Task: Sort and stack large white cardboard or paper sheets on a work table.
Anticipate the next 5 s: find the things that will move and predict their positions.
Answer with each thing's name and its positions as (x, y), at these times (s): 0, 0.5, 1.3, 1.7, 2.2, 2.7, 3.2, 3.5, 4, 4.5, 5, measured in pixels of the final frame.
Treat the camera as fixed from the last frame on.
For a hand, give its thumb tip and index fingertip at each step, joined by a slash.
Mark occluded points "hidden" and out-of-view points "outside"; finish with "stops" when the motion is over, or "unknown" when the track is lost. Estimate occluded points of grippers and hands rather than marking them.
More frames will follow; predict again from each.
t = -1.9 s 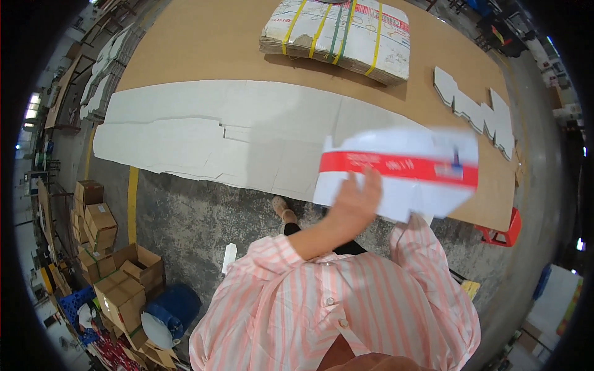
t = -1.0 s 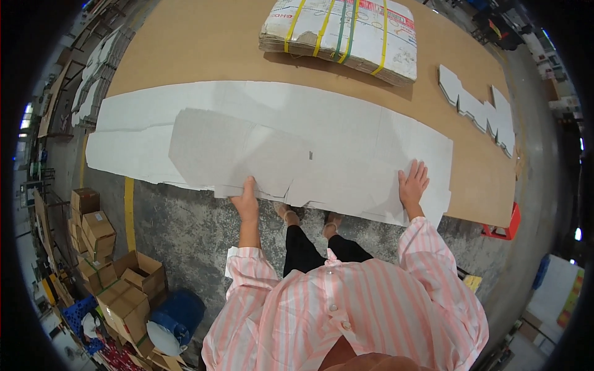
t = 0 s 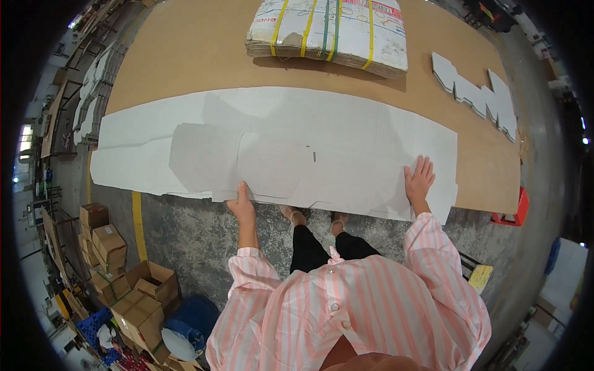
white die-cut carton sheets with red-striped face: (246, 165) (268, 167) (275, 170) (263, 164) (258, 160) (270, 160) (261, 163) (257, 162) (261, 162) (257, 161) (275, 163)
left hand: (243, 184)/(236, 180) (239, 182)/(239, 178) (241, 182)/(236, 179) (241, 181)/(236, 176) (249, 179)/(242, 175) (236, 178)/(239, 174) (196, 180)/(203, 172) (211, 172)/(212, 174) (196, 182)/(207, 174) (252, 182)/(245, 176) (251, 180)/(245, 175)

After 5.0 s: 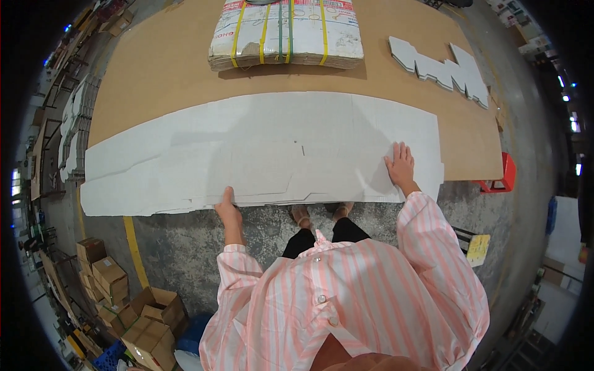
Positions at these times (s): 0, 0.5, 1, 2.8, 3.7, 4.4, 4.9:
white die-cut carton sheets with red-striped face: (249, 169) (246, 174) (249, 176) (265, 168) (258, 170) (256, 173) (266, 173)
left hand: (229, 189)/(224, 185) (220, 188)/(223, 182) (222, 187)/(224, 184) (221, 181)/(224, 175) (233, 182)/(226, 176) (233, 184)/(232, 182) (238, 178)/(232, 172)

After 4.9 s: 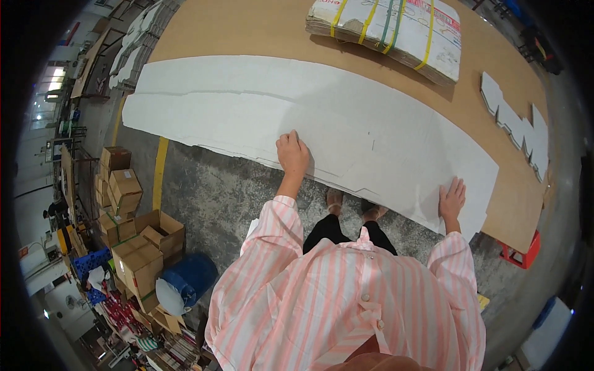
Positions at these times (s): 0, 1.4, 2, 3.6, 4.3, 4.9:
left hand: (300, 141)/(297, 133) (320, 155)/(323, 158) (319, 155)/(320, 158) (299, 143)/(305, 140) (300, 144)/(305, 145) (291, 153)/(307, 144)

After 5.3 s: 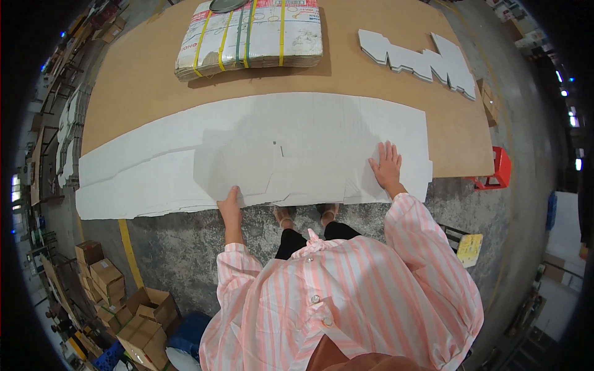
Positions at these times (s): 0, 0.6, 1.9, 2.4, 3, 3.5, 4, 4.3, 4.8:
white die-cut carton sheets with red-striped face: (238, 171) (242, 170) (251, 170) (251, 171) (252, 171) (260, 168) (282, 168) stops
left hand: (234, 189)/(230, 184) (231, 189)/(231, 191) (239, 175)/(240, 176) (233, 173)/(237, 178) (230, 175)/(231, 175) (266, 157)/(267, 150) (352, 95)/(357, 93) (353, 94)/(358, 93) (286, 87)/(291, 87)

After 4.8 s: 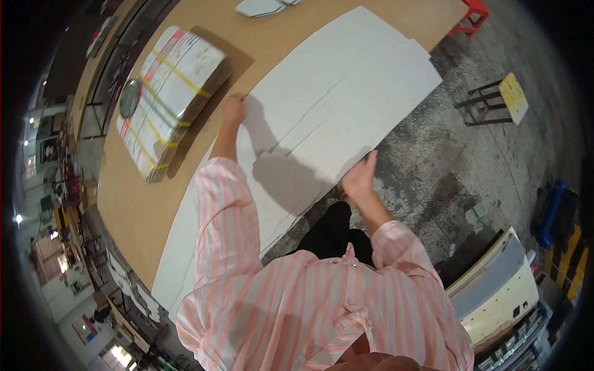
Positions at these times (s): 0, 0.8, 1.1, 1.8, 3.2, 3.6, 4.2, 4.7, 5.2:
left hand: (239, 103)/(243, 99) (253, 168)/(260, 161) (241, 186)/(247, 181) (230, 208)/(237, 200) (223, 226)/(227, 220) (216, 228)/(223, 220) (202, 249)/(206, 243) (203, 255)/(207, 249) (199, 263)/(202, 259)
right hand: (376, 154)/(354, 148) (342, 172)/(328, 161) (323, 195)/(314, 183) (309, 214)/(297, 199) (288, 235)/(278, 217) (288, 237)/(280, 221) (272, 252)/(271, 242) (262, 264)/(259, 253) (249, 272)/(245, 257)

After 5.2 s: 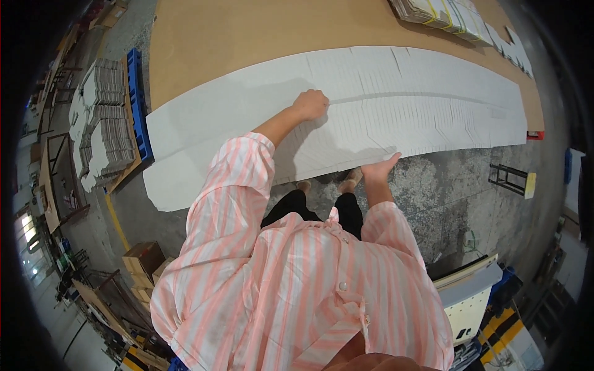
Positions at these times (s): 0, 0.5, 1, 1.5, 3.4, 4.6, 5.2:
left hand: (319, 107)/(323, 107) (276, 120)/(280, 118) (277, 119)/(284, 116) (252, 127)/(257, 127) (508, 157)/(509, 156) (487, 47)/(481, 41) (462, 29)/(458, 32)
right hand: (400, 154)/(381, 141) (345, 178)/(347, 178) (333, 189)/(335, 187) (306, 198)/(306, 194) (451, 217)/(452, 219) (529, 81)/(527, 80) (521, 70)/(520, 72)

